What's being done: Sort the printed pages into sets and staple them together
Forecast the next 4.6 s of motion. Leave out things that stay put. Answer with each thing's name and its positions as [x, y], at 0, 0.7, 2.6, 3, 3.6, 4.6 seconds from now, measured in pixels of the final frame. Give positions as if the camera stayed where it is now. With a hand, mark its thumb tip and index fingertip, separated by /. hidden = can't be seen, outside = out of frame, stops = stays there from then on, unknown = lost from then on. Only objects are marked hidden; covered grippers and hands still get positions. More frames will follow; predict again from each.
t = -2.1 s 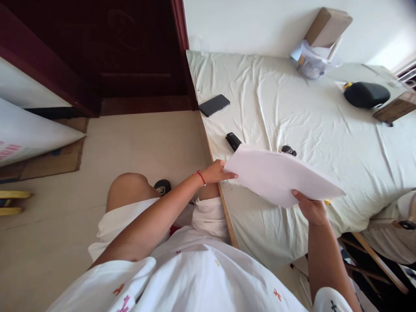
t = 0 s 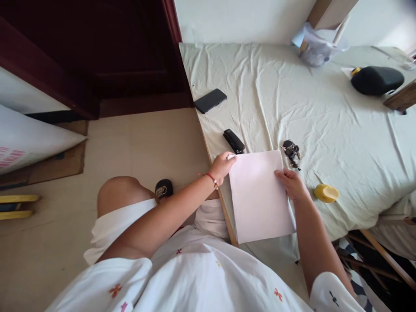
stack of printed pages: [261, 195] [259, 193] [258, 190] [259, 194] [257, 194] [255, 189]
left hand: [242, 156]/[238, 158] [240, 142]/[234, 137] [240, 141]/[230, 131] [237, 134]/[229, 132] [238, 184]/[234, 189] [237, 178]/[233, 174]
right hand: [273, 172]/[275, 176] [271, 169]/[271, 171] [271, 169]/[273, 172] [273, 173]/[275, 177] [280, 180]/[278, 175] unknown

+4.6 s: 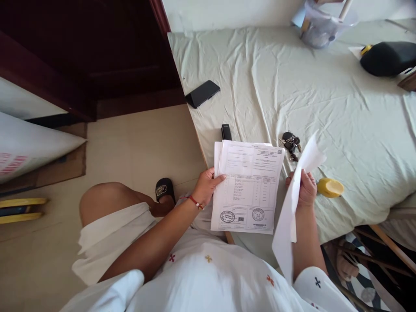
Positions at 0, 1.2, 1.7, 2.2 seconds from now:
left hand: [230, 175]/[227, 171] [226, 169]/[227, 167] [220, 167]/[223, 167] [220, 167]/[222, 168]

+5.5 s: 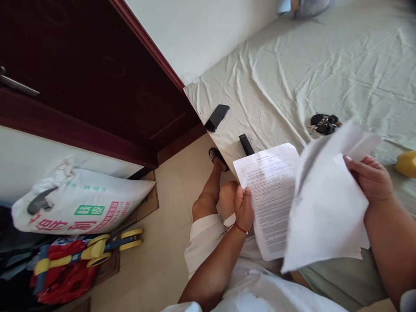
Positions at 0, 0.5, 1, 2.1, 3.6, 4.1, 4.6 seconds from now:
stack of printed pages: [292, 201] [288, 205] [293, 208] [296, 205] [294, 210] [296, 205] [292, 205]
left hand: [249, 186]/[252, 183] [250, 186]/[252, 185] [253, 188]/[255, 185] [249, 190]/[253, 190] [253, 188]/[255, 193] [253, 186]/[254, 197] [253, 186]/[242, 175]

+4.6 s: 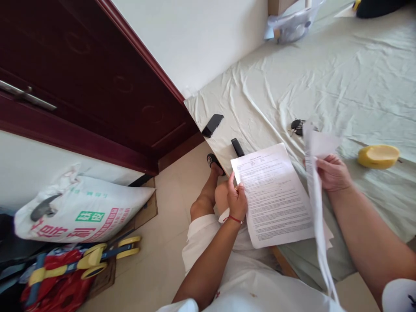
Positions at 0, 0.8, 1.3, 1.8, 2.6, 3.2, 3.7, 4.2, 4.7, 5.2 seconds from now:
stack of printed pages: [277, 197] [285, 198] [283, 198] [282, 197] [284, 192] [278, 197] [280, 197] [280, 197] [281, 197] [278, 199]
left hand: [242, 181]/[234, 174] [244, 183]/[250, 181] [240, 184]/[245, 183] [242, 184]/[246, 184] [241, 182]/[245, 184] [241, 181]/[245, 186] [242, 182]/[246, 185] [243, 183]/[245, 184] [244, 183]/[246, 192] [246, 185]/[247, 196]

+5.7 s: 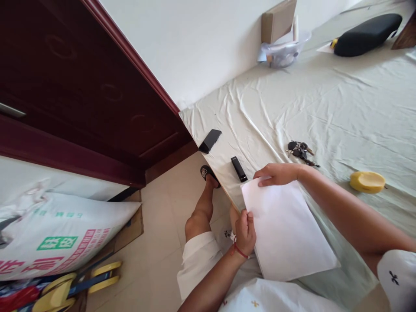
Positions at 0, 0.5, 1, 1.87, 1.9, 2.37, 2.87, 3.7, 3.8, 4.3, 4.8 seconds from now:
stack of printed pages: [287, 227] [283, 227] [283, 226] [277, 228] [275, 226] [275, 220] [276, 221] [283, 218] [284, 217] [286, 209] [286, 207]
left hand: [252, 212]/[252, 221] [251, 194]/[251, 192] [251, 194]/[251, 191] [241, 194]/[249, 194] [240, 194]/[248, 195] [237, 193]/[244, 198] [238, 192]/[245, 193] [239, 181]/[237, 184] [239, 180]/[237, 183] [241, 180]/[237, 178] [234, 183]/[246, 174]
right hand: [260, 185]/[256, 185] [253, 180]/[249, 181] [246, 183]/[246, 186] [252, 180]/[256, 185] [256, 178]/[260, 183] [276, 169]/[274, 170] [272, 170]/[276, 174] [277, 167]/[284, 174] [276, 166]/[285, 172] [277, 160]/[287, 165] [279, 158]/[287, 164]

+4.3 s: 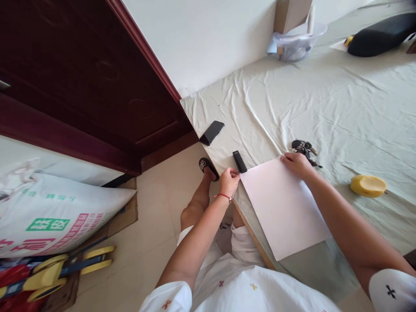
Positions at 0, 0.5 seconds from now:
left hand: [241, 175]/[238, 173] [234, 178]/[247, 169]

